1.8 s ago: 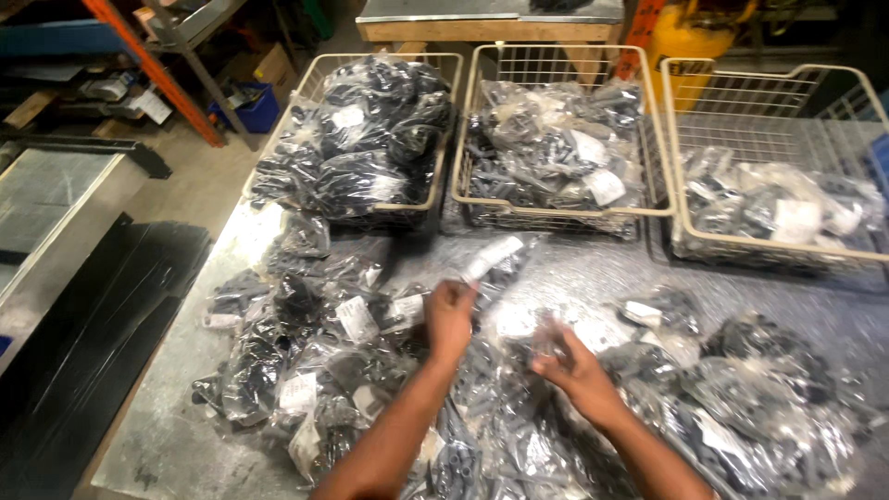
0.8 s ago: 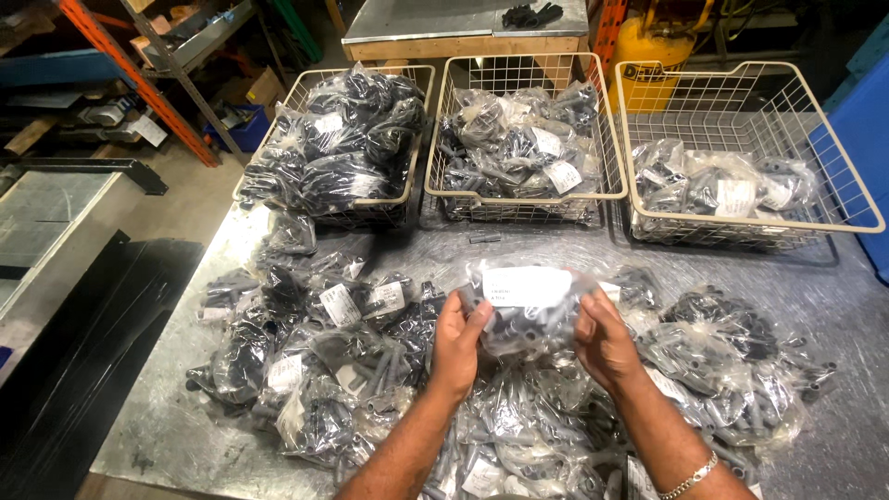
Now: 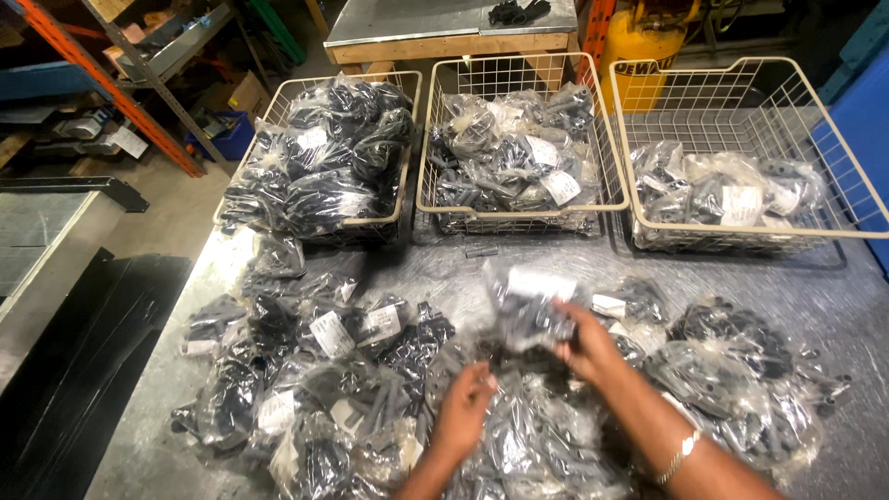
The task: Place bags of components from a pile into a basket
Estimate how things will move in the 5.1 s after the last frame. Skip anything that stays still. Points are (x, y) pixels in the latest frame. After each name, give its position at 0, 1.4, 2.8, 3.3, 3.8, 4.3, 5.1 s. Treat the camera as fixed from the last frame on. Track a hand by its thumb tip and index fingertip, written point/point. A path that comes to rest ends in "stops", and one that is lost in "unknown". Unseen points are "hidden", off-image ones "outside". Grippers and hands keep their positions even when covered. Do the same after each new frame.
labelled clear bag of grey tubes: (531, 306) (547, 107) stops
large clear bag of black parts: (731, 337) (722, 334) (583, 312) (576, 341) (578, 389) (522, 360) (552, 327)
left hand: (492, 380)/(488, 363) (505, 432)/(493, 410) (487, 347)/(541, 343) (507, 373)/(495, 330) (551, 460)/(551, 460) (514, 387)/(497, 357) (548, 441)/(497, 356)
right hand: (553, 302)/(545, 304) (697, 337)/(713, 316) (659, 269)/(638, 243) (673, 295)/(657, 270) (660, 300)/(654, 286) (623, 276)/(560, 269) (561, 307)/(552, 298)

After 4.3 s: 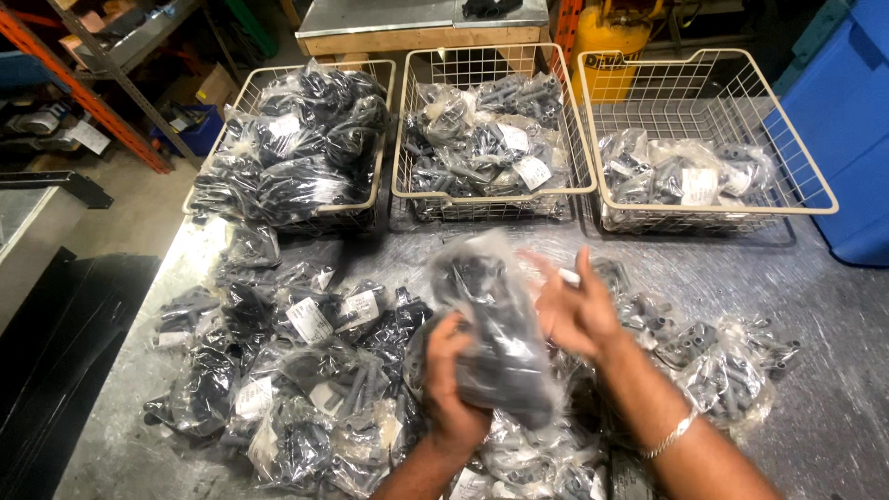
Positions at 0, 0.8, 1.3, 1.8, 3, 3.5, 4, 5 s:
large clear bag of black parts: (492, 331) (521, 302) (496, 350) (484, 355) (192, 40) (198, 55) (287, 78) (256, 93)
left hand: (483, 353)/(466, 325) (515, 401)/(467, 326) (458, 336)/(455, 318) (435, 328)/(443, 321) (112, 23)/(124, 37) (235, 47)/(202, 23) (278, 94)/(262, 81) (364, 229)/(351, 212)
right hand: (584, 244)/(526, 241) (529, 279)/(521, 272) (520, 289)/(512, 283) (517, 295)/(512, 294) (556, 327)/(546, 323) unknown

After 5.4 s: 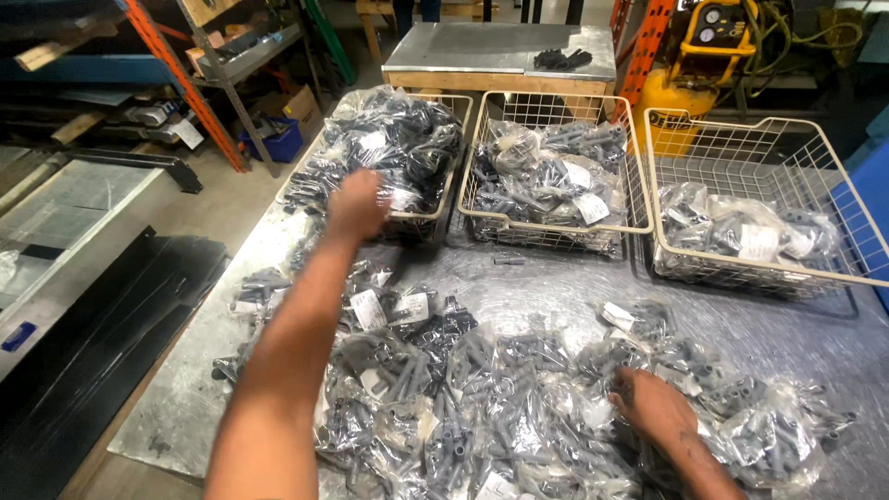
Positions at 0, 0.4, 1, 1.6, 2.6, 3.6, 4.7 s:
small bag of grey parts with printed label: (410, 307) (410, 307) (410, 309) (494, 278) (489, 329) (527, 325) (694, 200)
left hand: (396, 202)/(383, 187) (404, 235)/(400, 229) (422, 318)/(411, 297) (487, 263)/(487, 267) (489, 354)/(469, 309) (492, 325)/(485, 308) (553, 420)/(543, 391)
right hand: (611, 398)/(615, 380) (617, 394)/(619, 390) (615, 393)/(618, 387) (546, 339)/(555, 320) (505, 346)/(522, 328) (567, 330)/(570, 317) (716, 214)/(726, 206)

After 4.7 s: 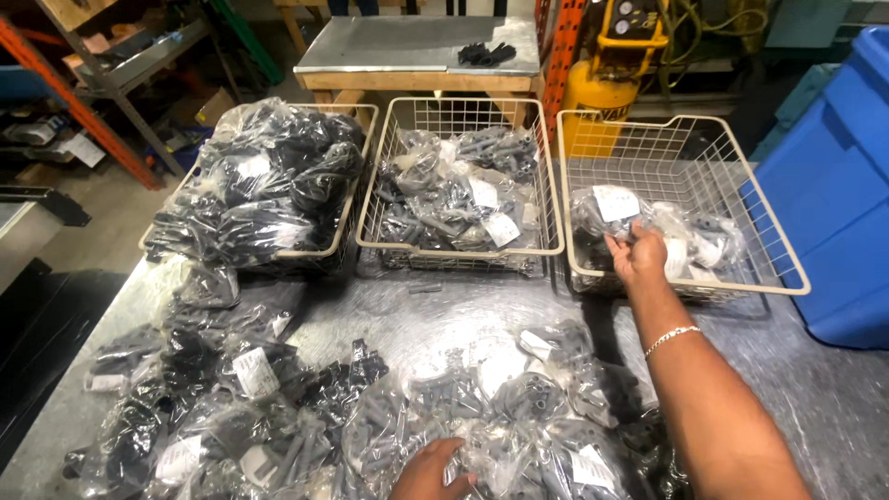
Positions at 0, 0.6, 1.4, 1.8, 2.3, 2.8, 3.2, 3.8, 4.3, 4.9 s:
small labelled bag of grey sleeves: (553, 342) (553, 342) (562, 307) (523, 372) (483, 383) (478, 380) (484, 379) (489, 388) (546, 367) (787, 259)
left hand: (472, 478)/(464, 441) (455, 459)/(446, 429) (436, 456)/(432, 431) (481, 400)/(484, 379) (458, 407)/(446, 371) (458, 414)/(448, 383) (459, 411)/(448, 381) (465, 426)/(449, 412) (492, 450)/(486, 406) (465, 461)/(459, 428)
right hand: (631, 228)/(640, 218) (608, 283)/(608, 271) (582, 320)/(576, 306) (548, 382)/(524, 355) (525, 413)/(524, 358) (500, 403)/(504, 381) (504, 407)/(512, 370) (514, 412)/(515, 366) (551, 364)/(553, 359) (793, 255)/(832, 265)

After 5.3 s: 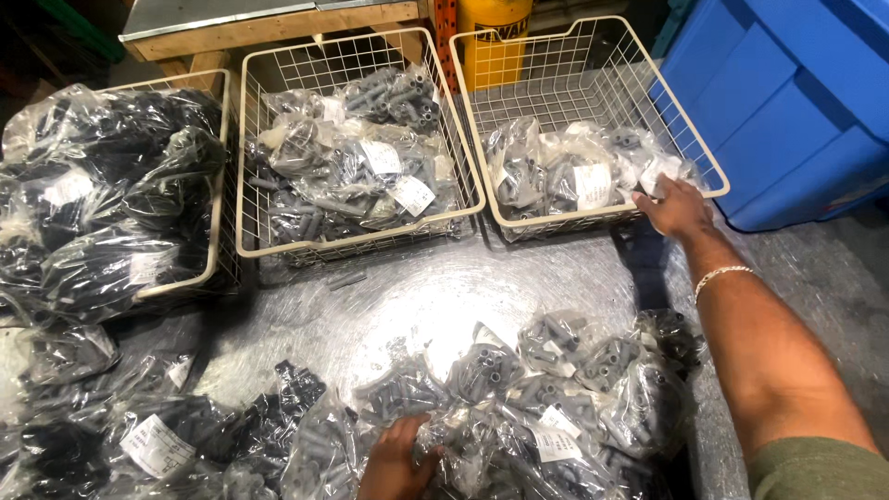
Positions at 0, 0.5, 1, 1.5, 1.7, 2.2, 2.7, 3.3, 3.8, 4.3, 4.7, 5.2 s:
small labelled bag of short grey tubes: (553, 340) (553, 340) (550, 343) (508, 298) (442, 355) (406, 415) (414, 378) (558, 111) (540, 86) (512, 131) stops
left hand: (443, 450)/(428, 416) (451, 456)/(446, 431) (455, 495)/(451, 477) (443, 477)/(434, 442) (429, 451)/(391, 398) (417, 459)/(362, 409) (400, 459)/(348, 404) (464, 470)/(453, 432) unknown
right hand: (638, 193)/(664, 177) (600, 234)/(614, 204) (548, 340)/(557, 332) (539, 293)/(526, 295) (478, 336)/(459, 334) (424, 431)/(432, 360) (451, 363)/(464, 326) (570, 115)/(600, 114) (552, 70)/(572, 75) (500, 161)/(510, 143) (475, 321)/(471, 312) (491, 325)/(489, 335)

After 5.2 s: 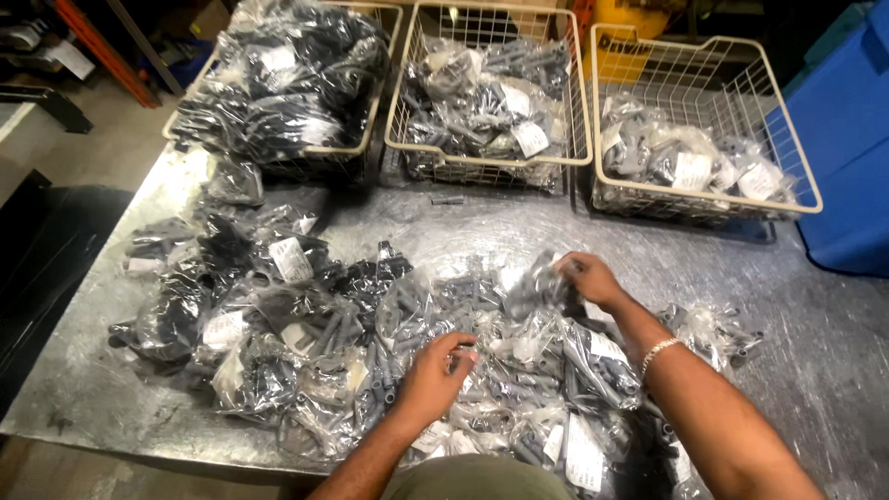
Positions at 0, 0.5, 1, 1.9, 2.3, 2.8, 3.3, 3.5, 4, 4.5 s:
labelled bag of thin grey tubes: (539, 289) (503, 314) (462, 286) (479, 285) (511, 248) (541, 37) (504, 55) stops
small clear bag of grey fittings: (467, 292) (467, 292) (467, 292) (467, 292) (467, 292) (467, 292) (467, 292) (461, 290) (486, 279) (479, 289)
left hand: (473, 356)/(475, 338) (474, 279)/(492, 273) (477, 305)/(412, 249) (469, 281)/(460, 250) (474, 309)/(471, 285) (501, 367)/(495, 351) (490, 336)/(487, 322) (491, 341)/(489, 334) (456, 364)/(460, 358) (463, 305)/(448, 291)
right hand: (561, 264)/(556, 272) (518, 290)/(517, 267) (517, 287)/(503, 270) (495, 300)/(499, 278) (537, 244)/(538, 241) (545, 35)/(548, 31) (520, 198)/(514, 198) (481, 290)/(478, 270) (498, 278)/(509, 275) (482, 306)/(483, 276)

